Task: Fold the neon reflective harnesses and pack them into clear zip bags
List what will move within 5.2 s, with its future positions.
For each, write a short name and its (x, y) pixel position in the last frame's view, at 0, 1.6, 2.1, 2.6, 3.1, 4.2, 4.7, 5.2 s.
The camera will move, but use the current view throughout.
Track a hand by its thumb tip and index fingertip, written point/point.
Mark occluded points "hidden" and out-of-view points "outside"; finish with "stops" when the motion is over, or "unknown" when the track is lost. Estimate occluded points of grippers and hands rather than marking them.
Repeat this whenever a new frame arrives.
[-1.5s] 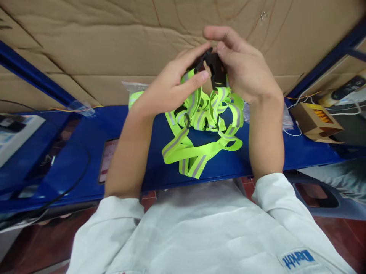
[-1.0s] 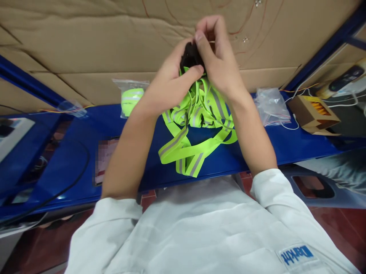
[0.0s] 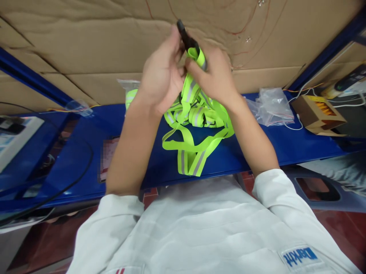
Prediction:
neon reflective harness with black buckle: (192, 103) hidden hidden (209, 123) (219, 110) (203, 108) (196, 103) (193, 90)

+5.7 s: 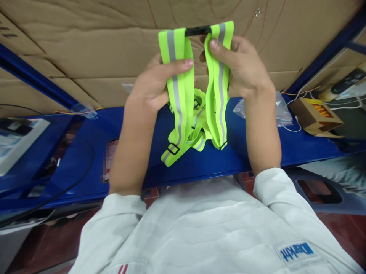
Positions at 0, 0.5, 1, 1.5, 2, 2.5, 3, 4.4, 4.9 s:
neon reflective harness with black buckle: (192, 99) (196, 97) (197, 100) (199, 95) (199, 91) (198, 92) (198, 92) (192, 95) (194, 104)
left hand: (198, 64)/(195, 61) (195, 73)/(209, 69) (208, 80)/(208, 75) (204, 78)/(207, 73) unknown
right hand: (206, 41)/(209, 50) (214, 23)/(216, 39) (209, 23)/(210, 53) (209, 17)/(203, 46) outside/(210, 42) outside/(203, 45) (208, 5)/(198, 51) (192, 36)/(183, 50) (202, 60)/(224, 74)

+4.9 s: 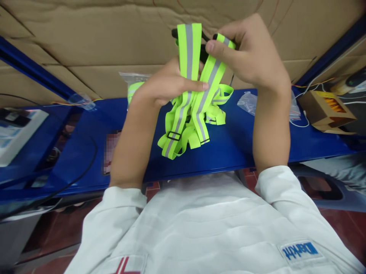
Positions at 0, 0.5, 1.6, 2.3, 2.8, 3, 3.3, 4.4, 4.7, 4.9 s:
neon reflective harness with black buckle: (196, 95) (201, 84) (208, 69) (191, 78) (211, 63) (208, 66) (206, 68) (202, 78) (213, 55) (212, 56)
left hand: (211, 88)/(205, 71) (216, 103)/(219, 86) (232, 90)/(231, 88) (219, 90)/(216, 96) (234, 85)/(231, 82) (221, 102)/(217, 91) (217, 105)/(220, 92) (215, 97)/(215, 75) (217, 92)/(216, 74) (220, 87)/(220, 73)
right hand: (206, 43)/(231, 59) (212, 21)/(228, 47) (218, 5)/(234, 29) (193, 32)/(182, 49) (217, 11)/(220, 39) (213, 20)/(226, 52) (205, 20)/(207, 40) (196, 41)/(197, 37) outside/(236, 38) outside/(226, 19)

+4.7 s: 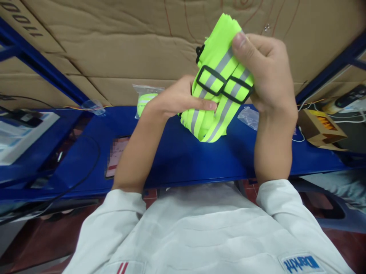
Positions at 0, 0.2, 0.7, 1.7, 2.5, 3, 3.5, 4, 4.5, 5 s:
neon reflective harness with black buckle: (220, 80) (219, 80) (214, 80) (220, 77) (207, 99) (209, 98) (216, 83) stops
left hand: (223, 108)/(221, 93) (225, 105)/(225, 92) (211, 103)/(210, 97) (218, 99)/(220, 94) (219, 111)/(215, 91) (216, 106)/(216, 96) (225, 96)/(224, 89) (218, 91)/(214, 89) (203, 86)/(202, 92) (222, 94)/(220, 83)
right hand: (232, 27)/(239, 70) (230, 31)/(232, 56) (221, 63)/(215, 41) (234, 40)/(228, 27) unknown

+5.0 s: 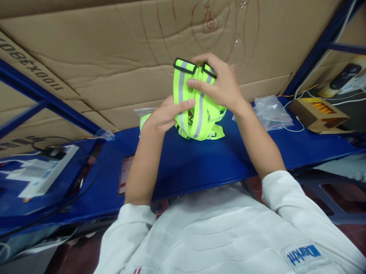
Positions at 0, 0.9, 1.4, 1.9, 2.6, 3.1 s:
neon reflective harness with black buckle: (196, 97) (191, 105) (191, 106) (194, 99) (186, 94) (186, 103)
left hand: (201, 105)/(201, 95) (206, 112)/(203, 96) (206, 120)/(205, 105) (206, 117)/(210, 108) (192, 128)/(194, 123) (201, 119)/(198, 118)
right hand: (189, 83)/(186, 66) (184, 100)/(183, 77) (190, 113)/(190, 96) (185, 87)/(188, 81) (184, 70)/(189, 91) (176, 104)/(180, 93)

